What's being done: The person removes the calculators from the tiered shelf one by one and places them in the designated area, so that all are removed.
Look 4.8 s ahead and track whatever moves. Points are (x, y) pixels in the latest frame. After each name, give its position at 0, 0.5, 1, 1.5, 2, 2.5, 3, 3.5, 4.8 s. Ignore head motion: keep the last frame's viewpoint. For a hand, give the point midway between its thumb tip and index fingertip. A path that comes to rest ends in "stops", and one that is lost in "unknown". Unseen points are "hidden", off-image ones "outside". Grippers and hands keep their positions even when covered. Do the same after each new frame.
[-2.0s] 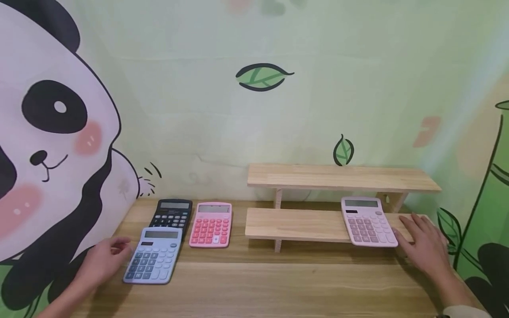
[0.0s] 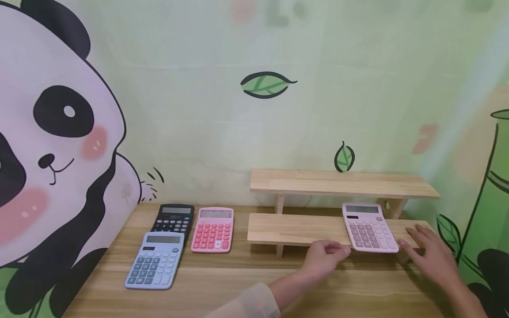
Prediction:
pale pink calculator: (369, 227) (369, 227) (369, 227) (369, 227) (367, 230) (347, 234) (346, 235) (345, 235) (253, 238)
left hand: (337, 241) (342, 240) (344, 239) (349, 240) (345, 242) (323, 247) (322, 249) (327, 239) (239, 237)

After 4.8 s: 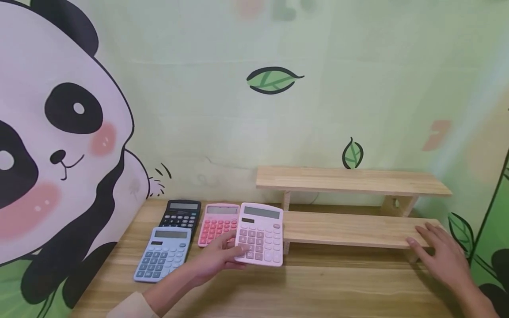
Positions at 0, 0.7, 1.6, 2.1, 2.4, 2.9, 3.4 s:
pale pink calculator: (259, 234) (220, 237) (214, 258) stops
left hand: (245, 233) (210, 237) (202, 256) (200, 257) (198, 258) (199, 261) (196, 253)

